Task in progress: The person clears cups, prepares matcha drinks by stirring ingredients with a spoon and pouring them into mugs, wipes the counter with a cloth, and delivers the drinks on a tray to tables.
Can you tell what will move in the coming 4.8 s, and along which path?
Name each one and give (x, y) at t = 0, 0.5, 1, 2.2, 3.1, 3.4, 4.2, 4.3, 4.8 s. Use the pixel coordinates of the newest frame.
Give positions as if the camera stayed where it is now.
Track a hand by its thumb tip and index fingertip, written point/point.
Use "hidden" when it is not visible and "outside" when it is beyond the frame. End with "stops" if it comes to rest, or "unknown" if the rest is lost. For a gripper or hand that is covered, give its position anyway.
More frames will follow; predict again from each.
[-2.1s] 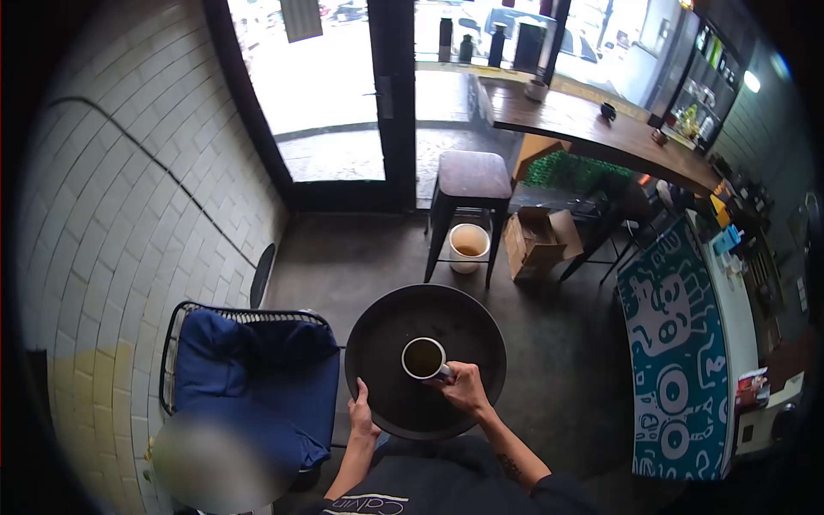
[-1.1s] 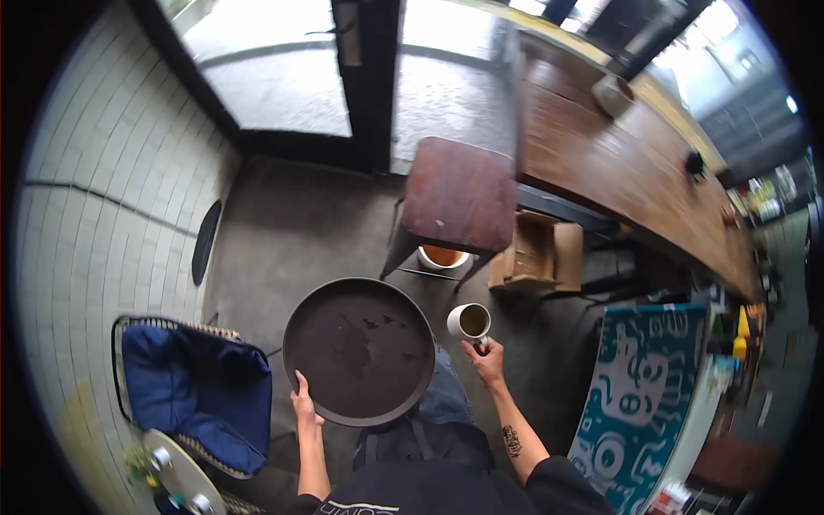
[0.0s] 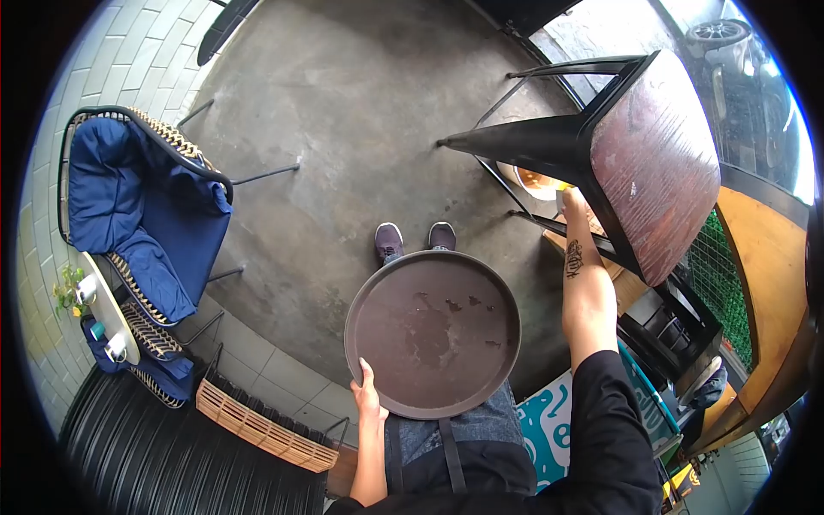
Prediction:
round dark serving tray: (433, 335) (430, 335) (429, 337) (510, 479) outside outside outside outside outside
white mug with dark interior: (563, 191) (568, 190) (573, 189) outside outside outside outside outside outside
left hand: (361, 362)/(364, 358) (359, 360)/(363, 357) (359, 361)/(367, 356) (490, 483)/(486, 458) outside outside outside outside outside
right hand: (573, 180)/(573, 179) (590, 188)/(601, 178) (576, 191)/(582, 190) outside outside outside outside outside outside

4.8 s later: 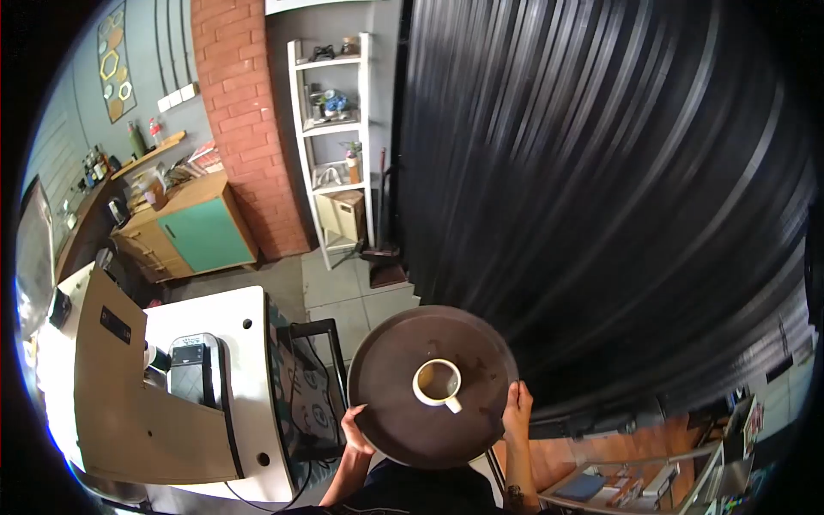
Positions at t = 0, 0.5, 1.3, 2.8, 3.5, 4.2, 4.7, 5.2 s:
round dark serving tray: (433, 386) (383, 293) (300, 222) (198, 211) (197, 203) (198, 204) (189, 196) (189, 196)
white mug with dark interior: (438, 382) (383, 280) (295, 208) (192, 202) (196, 198) (188, 188) (187, 187) (158, 206)
left hand: (360, 425)/(369, 402) (328, 318)/(339, 310) (267, 240)/(272, 238) (174, 223)/(181, 224) (173, 212)/(177, 225) (174, 214)/(174, 225) (168, 212)/(171, 215) (141, 241)/(146, 244)
right hand: (515, 382)/(509, 393) (445, 263)/(451, 266) (332, 180)/(335, 187) (211, 183)/(215, 184) (194, 182)/(195, 184) (191, 188)/(192, 191) (190, 187)/(191, 190) (161, 206)/(162, 211)

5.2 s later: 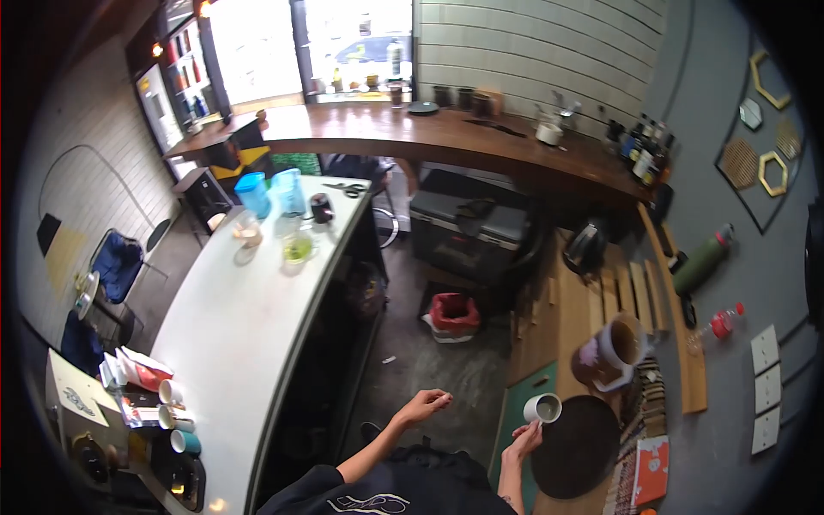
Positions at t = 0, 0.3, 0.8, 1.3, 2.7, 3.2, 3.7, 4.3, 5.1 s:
white mug with dark interior: (543, 409) (420, 342) (257, 365) (227, 364) (189, 363) (199, 389) (207, 429) (203, 443) (201, 440)
left hand: (448, 396)/(452, 398) (353, 367)/(358, 360) (255, 379)/(235, 362) (228, 366)/(203, 360) (194, 366)/(170, 365) (205, 395)/(179, 393) (213, 426)/(190, 435) (206, 437)/(188, 446) (205, 438)/(184, 441)
right hand: (539, 420)/(528, 424) (421, 359)/(418, 372) (266, 366)/(272, 380) (232, 359)/(245, 371) (188, 354)/(203, 363) (196, 381)/(210, 389) (184, 383)/(188, 387) (179, 409)/(179, 408) (178, 387)/(186, 390)

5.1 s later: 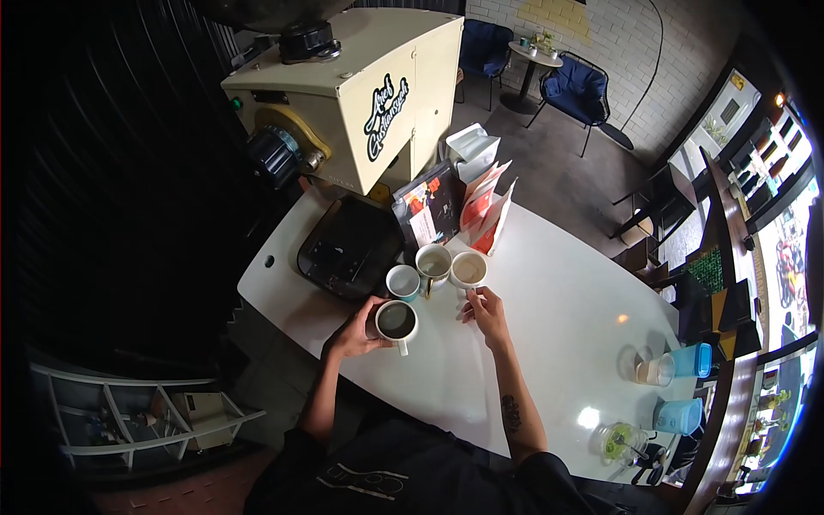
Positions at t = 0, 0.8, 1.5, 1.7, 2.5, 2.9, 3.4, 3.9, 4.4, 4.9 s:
white mug with dark interior: (395, 322) (422, 305) (417, 299) (411, 293) (407, 285) stops
cream mug with beige interior: (469, 269) (487, 299) (493, 312) (493, 312) (502, 338) (524, 380) (569, 406) (598, 411) (612, 410) (612, 409)
left hand: (397, 347)/(389, 304) (421, 333)/(418, 289) (418, 323)/(413, 279) (413, 319)/(406, 272) (463, 353)/(464, 315) (515, 402)/(530, 355) (560, 420)/(579, 388) (589, 421)/(611, 396) (604, 419)/(625, 395) (608, 425)/(614, 394)
right hand: (470, 290)/(467, 299) (499, 320)/(493, 326) (506, 335)/(500, 339) (505, 336)/(499, 340) (502, 364)/(498, 368) (526, 406)/(522, 405) (592, 452)/(586, 449) (633, 471)/(642, 471) (639, 458)/(640, 459) (640, 448)/(632, 458)

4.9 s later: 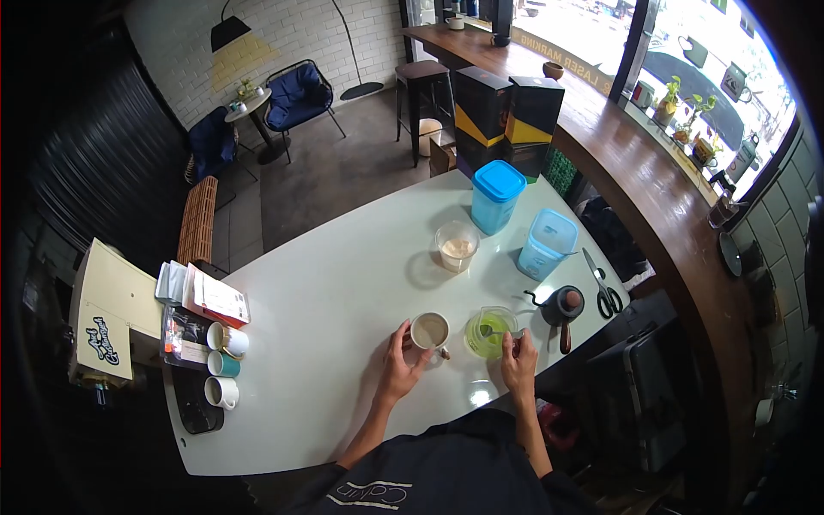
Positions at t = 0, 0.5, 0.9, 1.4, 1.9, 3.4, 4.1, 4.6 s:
metal spoon: (500, 332) (499, 335) (502, 344) (503, 347) (503, 347) (506, 350) (502, 350) (509, 346)
left hand: (434, 351)/(408, 322) (455, 347)/(423, 306) (432, 346)/(416, 306) (458, 338)/(432, 300) (457, 344)/(436, 308) (460, 352)/(440, 314) (461, 352)/(440, 313) unknown
right hand: (507, 332)/(515, 344) (509, 328)/(520, 347) (518, 335)/(525, 353) (517, 340)/(523, 356) (517, 339)/(526, 358) (515, 343)/(519, 341) (508, 349)/(513, 348) (518, 339)/(523, 341)

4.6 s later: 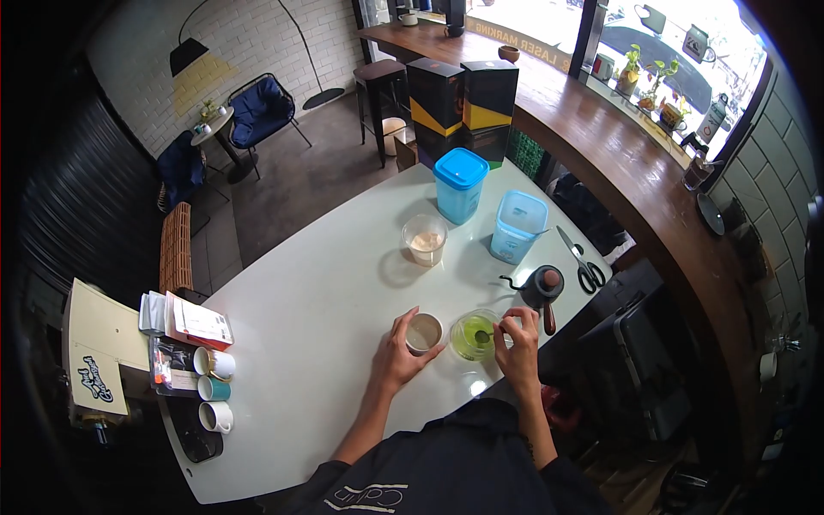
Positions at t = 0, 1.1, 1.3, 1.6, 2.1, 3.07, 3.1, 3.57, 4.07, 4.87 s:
small glass matcha pitcher: (475, 335) (475, 335) (476, 335) (474, 335) (479, 321) (437, 311) (436, 310) (429, 304) (428, 297) (428, 297)
metal spoon: (491, 335) (488, 340) (486, 340) (485, 338) (489, 326) (439, 307) (438, 307) (426, 317) (426, 321) (421, 323)
right hand: (498, 326)/(503, 328) (501, 329)/(509, 333) (501, 325)/(511, 330) (497, 326)/(506, 345) (497, 312)/(516, 325) (442, 312)/(456, 299) (441, 313)/(455, 299) (431, 324)/(439, 309) (436, 322)/(437, 310) (430, 317)/(434, 313)

